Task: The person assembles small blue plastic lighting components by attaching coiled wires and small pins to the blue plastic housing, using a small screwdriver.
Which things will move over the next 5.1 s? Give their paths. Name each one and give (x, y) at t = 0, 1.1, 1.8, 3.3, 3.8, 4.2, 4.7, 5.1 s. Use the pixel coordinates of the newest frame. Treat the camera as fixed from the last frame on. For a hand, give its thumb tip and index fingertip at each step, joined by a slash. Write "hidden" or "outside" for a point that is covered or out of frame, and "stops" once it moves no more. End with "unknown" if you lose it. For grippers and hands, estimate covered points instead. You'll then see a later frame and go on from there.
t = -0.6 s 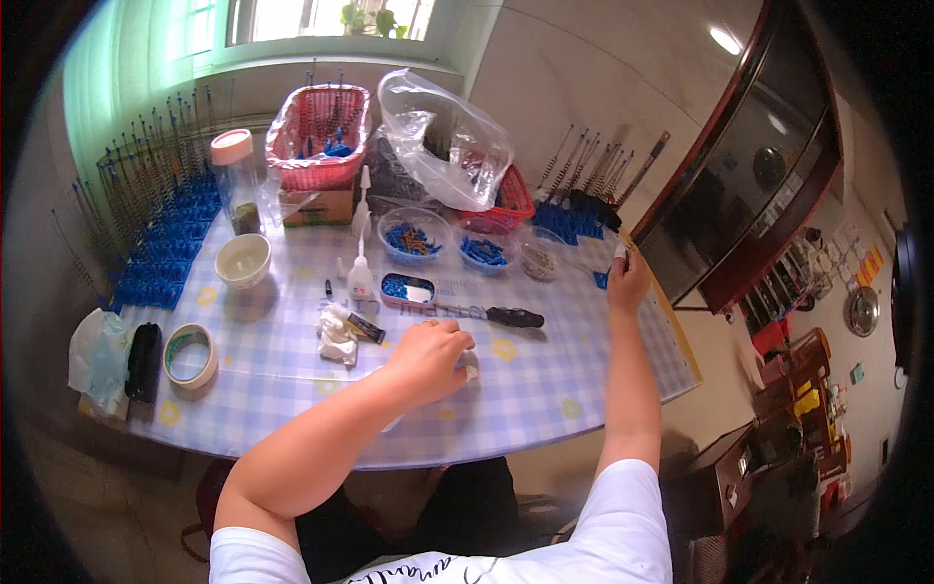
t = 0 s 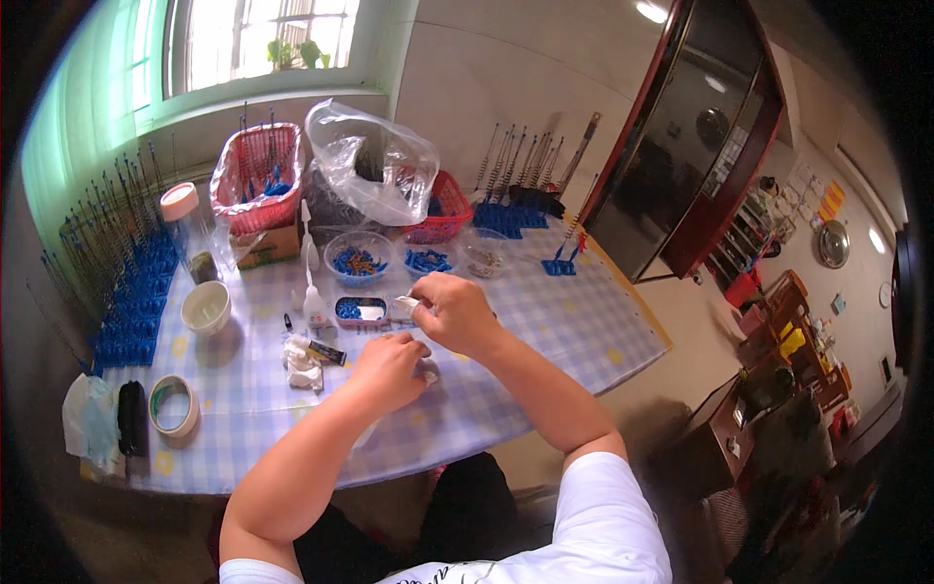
blue square plate with hole: hidden hidden hidden (446, 204) (436, 379) stops
left hand: (421, 380)/(424, 356) (419, 378)/(421, 357) (418, 381)/(422, 360) (424, 385)/(429, 364) (413, 360)/(416, 343) (413, 373)/(409, 363) (419, 380)/(422, 360) (421, 378)/(422, 365)
right hand: (417, 308)/(420, 299) (420, 311)/(419, 306) (458, 252)/(460, 252) (455, 198)/(459, 195) (449, 350)/(445, 339) (424, 214)/(430, 205) unknown

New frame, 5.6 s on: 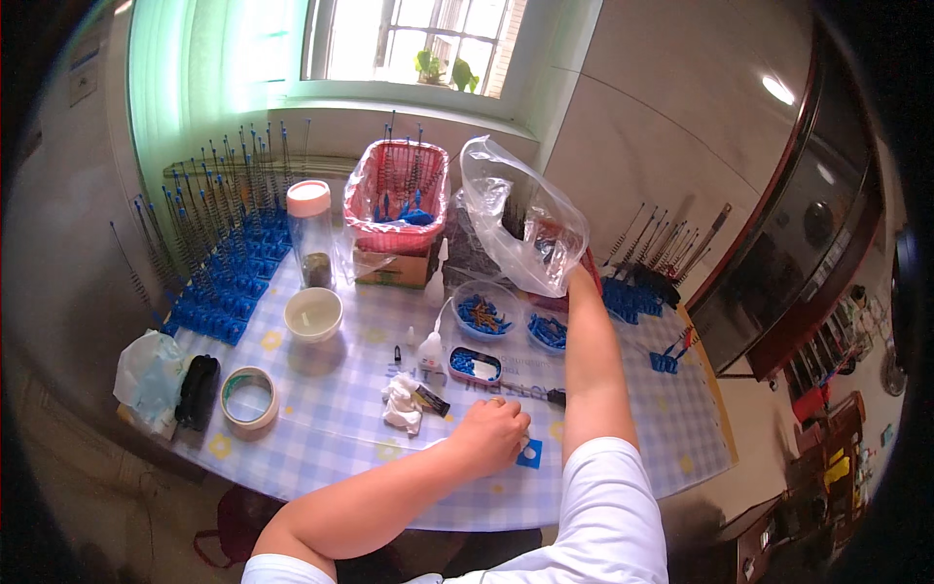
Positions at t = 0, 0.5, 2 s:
left hand: (512, 443)/(519, 426) (516, 441)/(519, 428) (515, 407)/(521, 365)

